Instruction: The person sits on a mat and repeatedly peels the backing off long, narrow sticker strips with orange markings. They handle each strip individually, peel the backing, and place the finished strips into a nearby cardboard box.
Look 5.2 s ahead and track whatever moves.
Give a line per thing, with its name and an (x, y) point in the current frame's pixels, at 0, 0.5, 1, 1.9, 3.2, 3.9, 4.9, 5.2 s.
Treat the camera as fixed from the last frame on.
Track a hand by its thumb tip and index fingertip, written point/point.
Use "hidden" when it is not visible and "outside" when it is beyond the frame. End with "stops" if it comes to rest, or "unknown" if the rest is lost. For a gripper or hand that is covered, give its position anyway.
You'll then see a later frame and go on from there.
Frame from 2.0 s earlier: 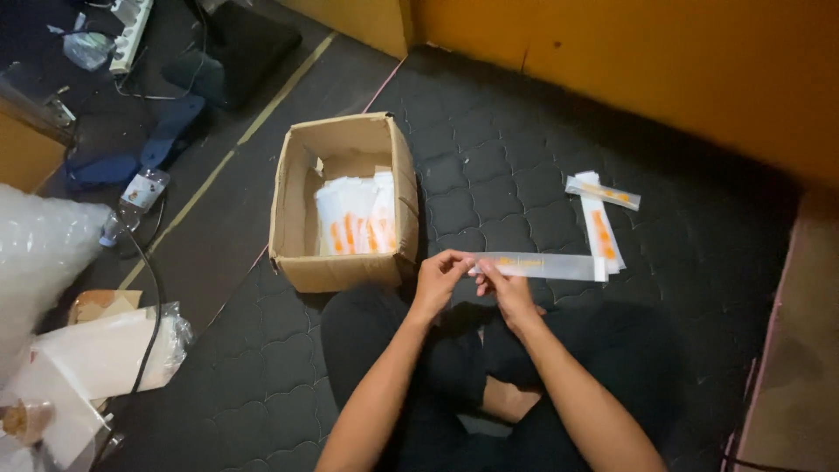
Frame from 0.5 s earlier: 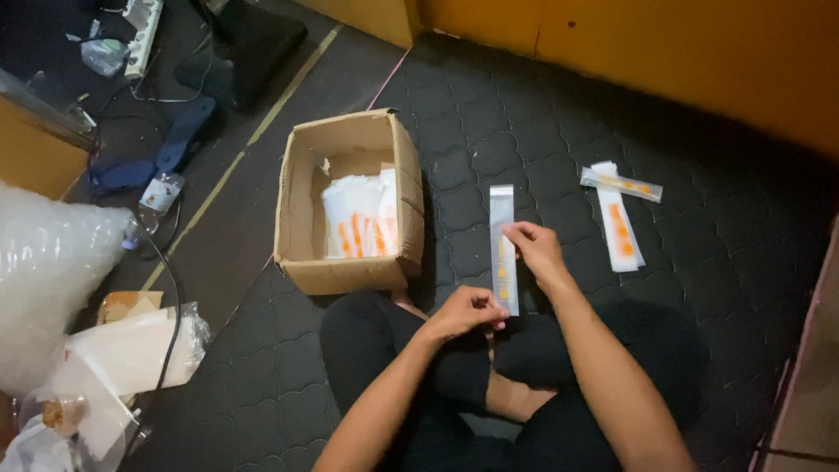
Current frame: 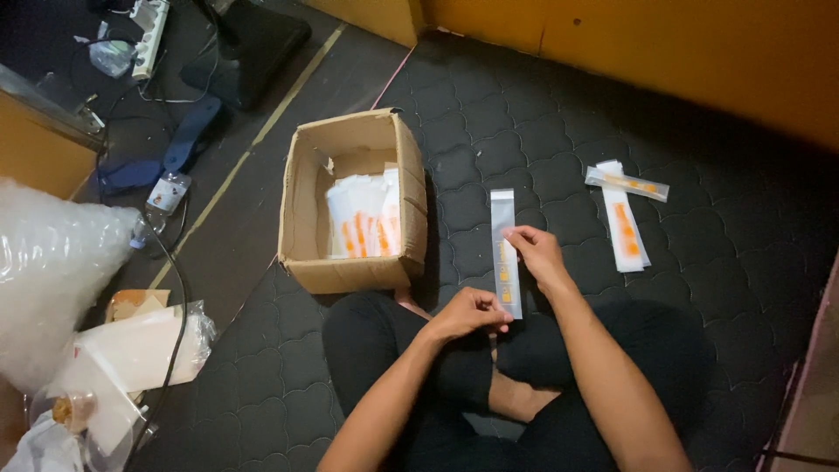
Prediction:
translucent strip with orange markings and white tab: (506, 254) (502, 262) (500, 242) (493, 239) (531, 275) (508, 253) (497, 264) (493, 265)
left hand: (507, 319)/(504, 319) (498, 238)/(495, 238) (503, 204)/(502, 208) (495, 197)/(492, 201) (480, 270)/(483, 270) (462, 257)/(465, 258) (506, 313)/(498, 302) (483, 243)/(485, 244)
right hand: (508, 236)/(503, 233) (502, 239)/(498, 241) (496, 245)/(494, 254) (492, 288)/(483, 292) (488, 266)/(488, 286) (548, 250)/(550, 262) (506, 247)/(501, 253) (501, 253)/(498, 256)

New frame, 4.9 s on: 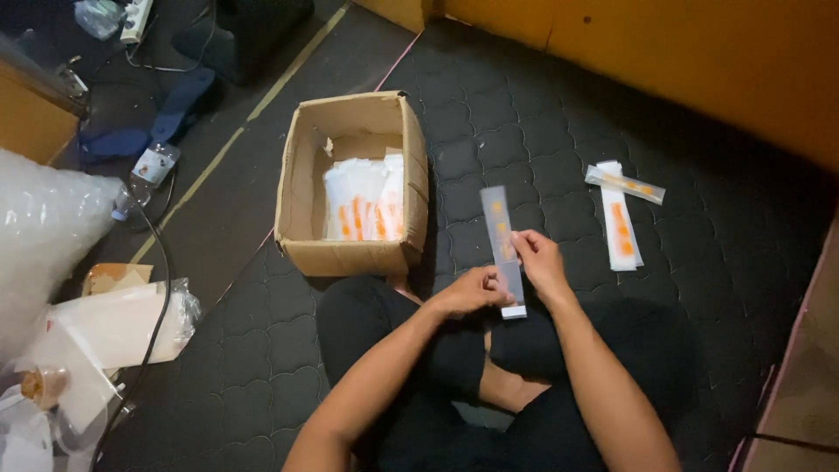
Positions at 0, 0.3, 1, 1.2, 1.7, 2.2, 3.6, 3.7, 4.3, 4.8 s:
translucent strip with orange markings and white tab: (503, 252) (498, 252) (492, 240) (485, 233) (486, 236) (483, 221) (500, 263) (501, 261) (506, 266) (502, 249)
left hand: (511, 299)/(503, 289) (489, 231)/(490, 232) (491, 184)/(495, 184) (482, 179)/(486, 178) (482, 179)/(483, 180) (488, 172)/(490, 173) (493, 318)/(498, 313) (493, 324)/(498, 313) (504, 334)/(503, 319) (497, 219)/(498, 226)
right hand: (512, 235)/(507, 241) (507, 241)/(503, 245) (491, 262)/(473, 268) (486, 274)/(467, 279) (490, 273)/(470, 274) (481, 270)/(481, 266) (503, 219)/(513, 199) (503, 218)/(525, 192) (505, 215)/(501, 210) (503, 224)/(502, 219)

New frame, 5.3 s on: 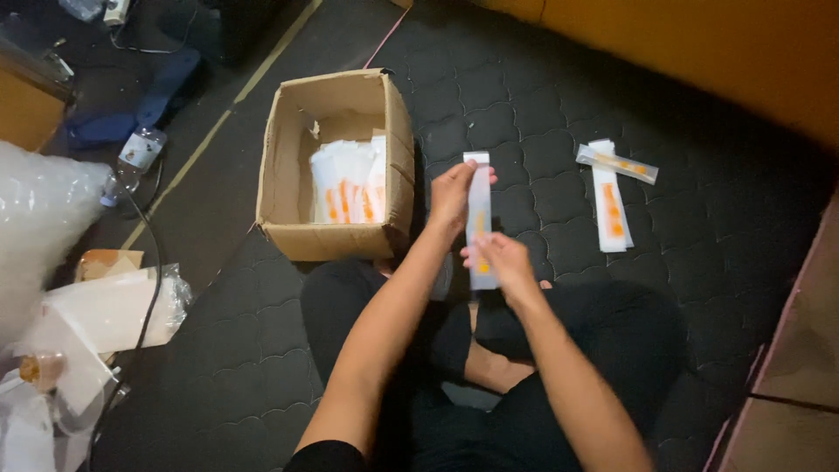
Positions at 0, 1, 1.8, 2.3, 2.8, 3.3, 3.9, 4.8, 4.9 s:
translucent strip with orange markings and white tab: (480, 220) (488, 203) (584, 176) (593, 185) (597, 180) (584, 182) (589, 169) (580, 165) (580, 164)
narrow clear packet with orange markings: (617, 164) (617, 164) (617, 164) (592, 154) (559, 139) (507, 164) (510, 194) (504, 178) (515, 168)
left hand: (477, 160)/(485, 163) (462, 164)/(489, 171) (576, 148)/(579, 143) (553, 161)/(557, 151) (532, 170)/(526, 160) (493, 193)/(486, 186) (494, 229)/(485, 220) (495, 211)/(486, 204) (503, 203)/(494, 194)
right hand: (480, 241)/(476, 238) (500, 261)/(506, 239) (582, 193)/(587, 185) (593, 206)/(594, 201) (603, 202)/(606, 194) (568, 194)/(605, 191) (572, 177)/(609, 153) (577, 194)/(580, 181) (567, 190)/(582, 181)

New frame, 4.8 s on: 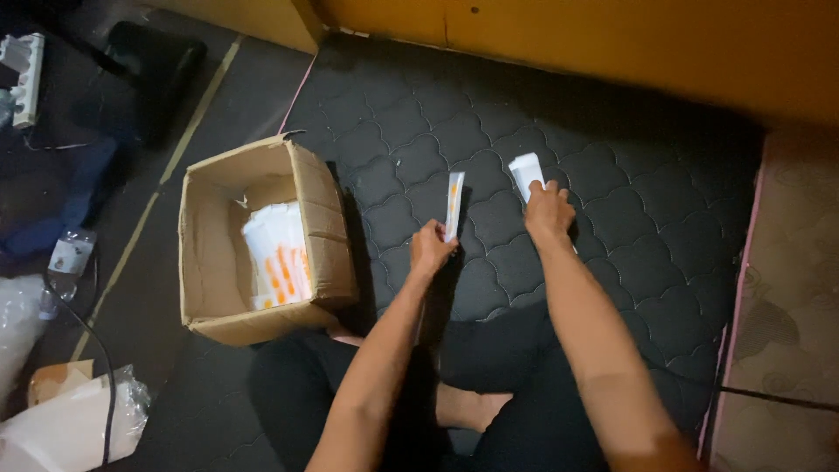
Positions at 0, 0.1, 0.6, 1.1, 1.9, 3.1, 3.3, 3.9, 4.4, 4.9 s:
translucent strip with orange markings and white tab: (530, 180) (528, 180) (523, 193) (551, 213) stops
narrow clear packet with orange markings: (454, 208) (462, 197) (499, 181) (522, 180) (541, 168) stops
translucent strip with orange markings and white tab: hidden hidden hidden hidden hidden (312, 260) (302, 230) (301, 265) (369, 272) (395, 293)
left hand: (453, 241)/(444, 235) (459, 232)/(449, 224) (482, 215)/(473, 206) (491, 180)/(490, 176) (268, 205)/(262, 205) (286, 241)/(270, 232) (271, 242)/(264, 238) (277, 240)/(260, 230) (357, 294)/(330, 240) (363, 269)/(375, 265)
right hand: (533, 209)/(534, 194) (522, 208)/(535, 195) (521, 213)/(538, 195) (524, 220)/(535, 203) (453, 214)/(461, 202) (311, 238)/(319, 228) (288, 230)/(296, 224) (287, 264)/(291, 239) (359, 271)/(369, 252) (435, 320)/(437, 310)

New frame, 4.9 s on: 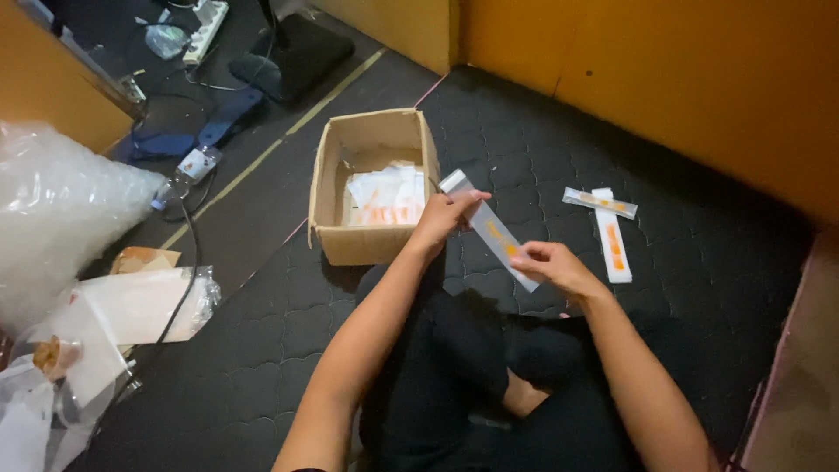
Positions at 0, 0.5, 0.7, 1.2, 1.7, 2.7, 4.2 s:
translucent strip with orange markings and white tab: (490, 229) (516, 244) (519, 241) (517, 244) (515, 245) (510, 243) (511, 266)
left hand: (481, 195)/(484, 199) (467, 237)/(471, 234) (468, 234)/(471, 231) (465, 234)/(469, 234) (462, 237)/(468, 235) (463, 235)/(466, 235) (504, 312)/(510, 306)
right hand: (513, 264)/(514, 259) (568, 249)/(569, 247) (567, 245)/(571, 244) (565, 247)/(569, 248) (563, 247)/(566, 248) (537, 252)/(538, 256) (517, 240)/(518, 242)

